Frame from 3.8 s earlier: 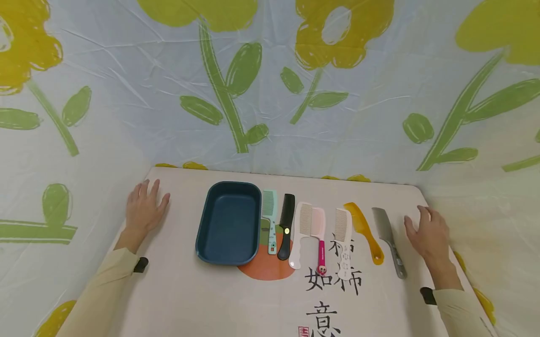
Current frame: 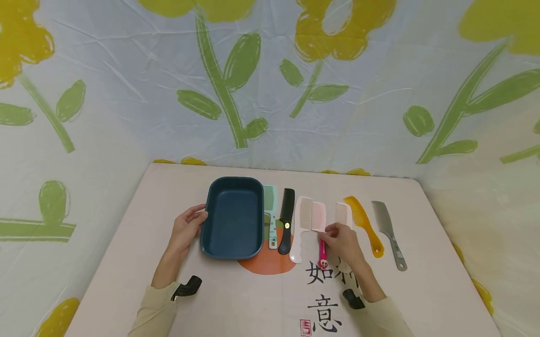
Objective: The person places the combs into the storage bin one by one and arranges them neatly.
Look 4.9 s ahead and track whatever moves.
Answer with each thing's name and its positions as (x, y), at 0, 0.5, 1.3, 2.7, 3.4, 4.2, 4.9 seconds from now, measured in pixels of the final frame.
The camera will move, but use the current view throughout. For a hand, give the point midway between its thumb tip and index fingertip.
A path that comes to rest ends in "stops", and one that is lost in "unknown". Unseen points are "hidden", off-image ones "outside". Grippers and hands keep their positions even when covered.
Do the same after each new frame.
pink comb with magenta handle: (321, 234) (321, 234) (313, 214) (262, 201) (238, 209) (228, 217) (224, 221)
right hand: (332, 234) (331, 235) (321, 214) (272, 199) (247, 209) (238, 215) (233, 221)

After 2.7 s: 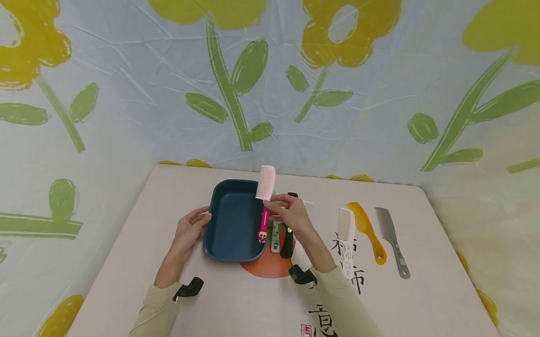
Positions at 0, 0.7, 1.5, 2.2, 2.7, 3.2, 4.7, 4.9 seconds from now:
pink comb with magenta handle: (266, 203) (242, 211) (232, 218) (228, 223) stops
right hand: (276, 202) (251, 211) (242, 217) (237, 223) (239, 223) (241, 221) (275, 197) (282, 197)

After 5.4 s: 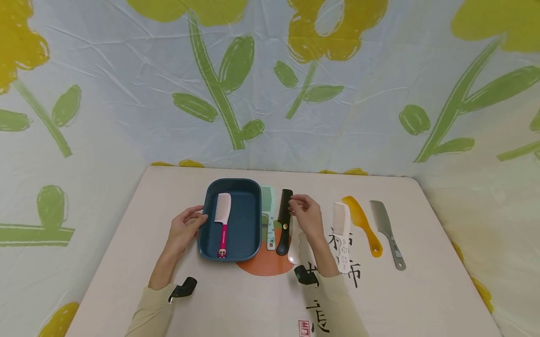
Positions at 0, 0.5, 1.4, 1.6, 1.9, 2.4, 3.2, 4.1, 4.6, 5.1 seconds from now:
white comb with patterned wavy handle: (343, 237) (343, 237) (343, 237) (343, 237) (343, 237) (341, 236) (338, 234) (335, 235) (330, 224) (320, 216)
right hand: (300, 200) (315, 210) (351, 226) (356, 230) (358, 236) (355, 239) (353, 242) (348, 239) (343, 229) (332, 221)

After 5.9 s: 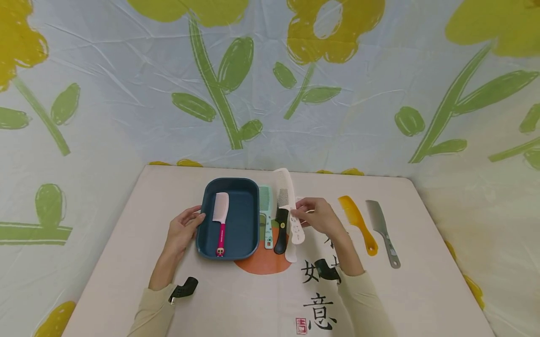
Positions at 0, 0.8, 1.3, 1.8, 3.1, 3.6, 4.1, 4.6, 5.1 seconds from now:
white comb with patterned wavy handle: (290, 206) (262, 202) (247, 208) (241, 214) (238, 223) stops
right hand: (302, 211) (273, 208) (258, 212) (252, 218) (248, 226) (247, 227) (247, 222) (262, 203) (282, 200)

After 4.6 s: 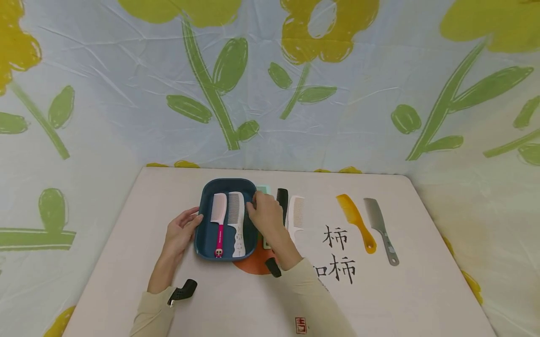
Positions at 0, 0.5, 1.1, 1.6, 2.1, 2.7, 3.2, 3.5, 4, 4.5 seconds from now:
mint green comb: (264, 192) (264, 192) (264, 192) (264, 192) (264, 192) (268, 219) (274, 219) (281, 212) (284, 204) (269, 205)
right hand: (260, 204) (280, 200) (285, 211) (278, 219) (276, 223) (276, 226) (281, 224) (286, 219) (286, 210) (268, 211)

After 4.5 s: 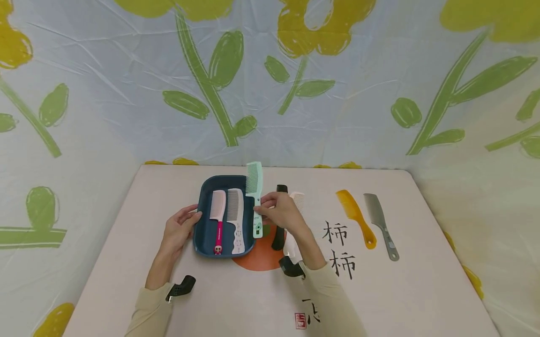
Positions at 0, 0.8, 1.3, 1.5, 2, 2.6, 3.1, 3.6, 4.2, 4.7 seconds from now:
mint green comb: (256, 198) (235, 209) (228, 214) (225, 217) (219, 220) stops
right hand: (266, 208) (244, 216) (239, 222) (236, 224) (229, 226) (225, 230) (228, 225) (226, 223) (230, 220) (229, 224)

